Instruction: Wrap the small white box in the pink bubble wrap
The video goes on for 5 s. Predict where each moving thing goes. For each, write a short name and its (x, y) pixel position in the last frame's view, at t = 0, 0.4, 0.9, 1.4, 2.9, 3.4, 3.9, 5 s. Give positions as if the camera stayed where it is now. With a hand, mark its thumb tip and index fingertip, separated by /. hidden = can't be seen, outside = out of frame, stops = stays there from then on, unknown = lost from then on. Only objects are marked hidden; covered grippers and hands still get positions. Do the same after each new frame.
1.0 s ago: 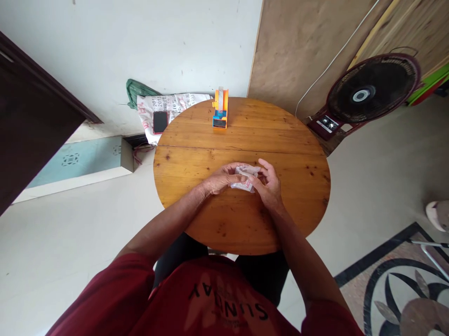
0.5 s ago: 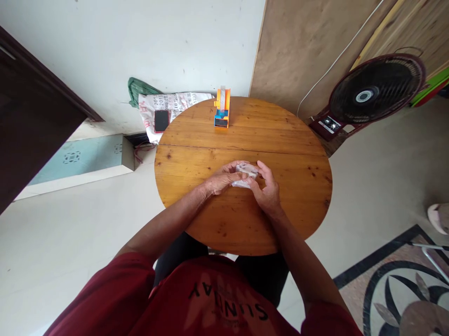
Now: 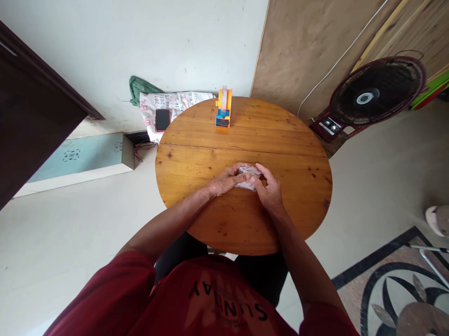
right hand: (253, 177)/(254, 165) (251, 176)/(249, 166) (250, 178)/(245, 168) (250, 176)/(246, 170) (250, 176)/(249, 170) (260, 168)/(257, 163) (249, 167)/(248, 159) (251, 166)/(245, 170)

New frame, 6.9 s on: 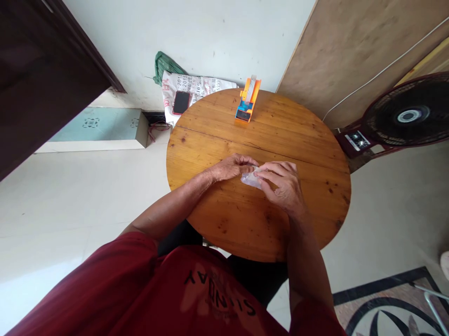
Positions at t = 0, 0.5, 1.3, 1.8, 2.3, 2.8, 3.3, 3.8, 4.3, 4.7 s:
left hand: (257, 171)/(260, 170) (257, 171)/(260, 169) (257, 171)/(260, 169) (255, 165)/(256, 157) (258, 167)/(257, 162) (258, 167)/(256, 162) (257, 167)/(257, 164) (258, 167)/(256, 164) (250, 171)/(253, 162) (249, 175)/(258, 169)
right hand: (260, 179)/(254, 178) (270, 174)/(264, 170) (254, 186)/(258, 160) (258, 181)/(262, 158) (262, 178)/(264, 157) (262, 178)/(263, 160) (259, 178)/(258, 165) (257, 180)/(255, 165) (267, 186)/(270, 162) (265, 182)/(259, 169)

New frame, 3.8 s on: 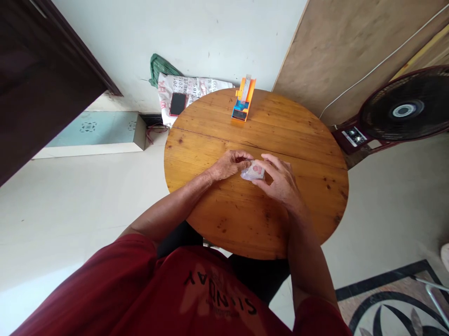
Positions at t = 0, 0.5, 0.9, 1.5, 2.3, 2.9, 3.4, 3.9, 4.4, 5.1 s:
left hand: (254, 166)/(253, 162) (247, 170)/(250, 160) (247, 174)/(255, 168) (241, 176)/(244, 174) (240, 172)/(246, 172) (243, 170)/(243, 174) (239, 170)/(243, 173) (240, 169)/(243, 172) (242, 172)/(248, 173) (256, 162)/(257, 154)
right hand: (255, 179)/(252, 164) (265, 184)/(267, 160) (263, 180)/(257, 168) (265, 182)/(258, 166) (268, 182)/(261, 169) (259, 181)/(256, 176) (263, 183)/(259, 179) (260, 182)/(256, 175) (255, 181)/(256, 165) (267, 161)/(263, 148)

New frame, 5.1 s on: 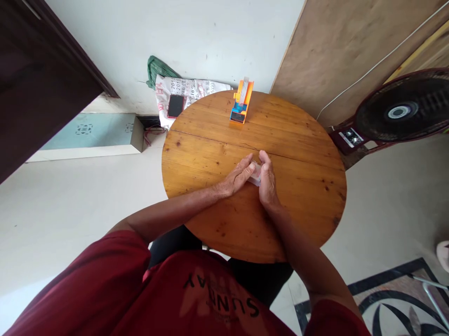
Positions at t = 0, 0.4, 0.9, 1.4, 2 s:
left hand: (255, 164)/(255, 156) (256, 164)/(256, 156) (246, 156)/(255, 155) unknown
right hand: (266, 163)/(261, 151) (267, 164)/(260, 149) (276, 162)/(261, 152) (278, 161)/(258, 152) (288, 159)/(266, 149)

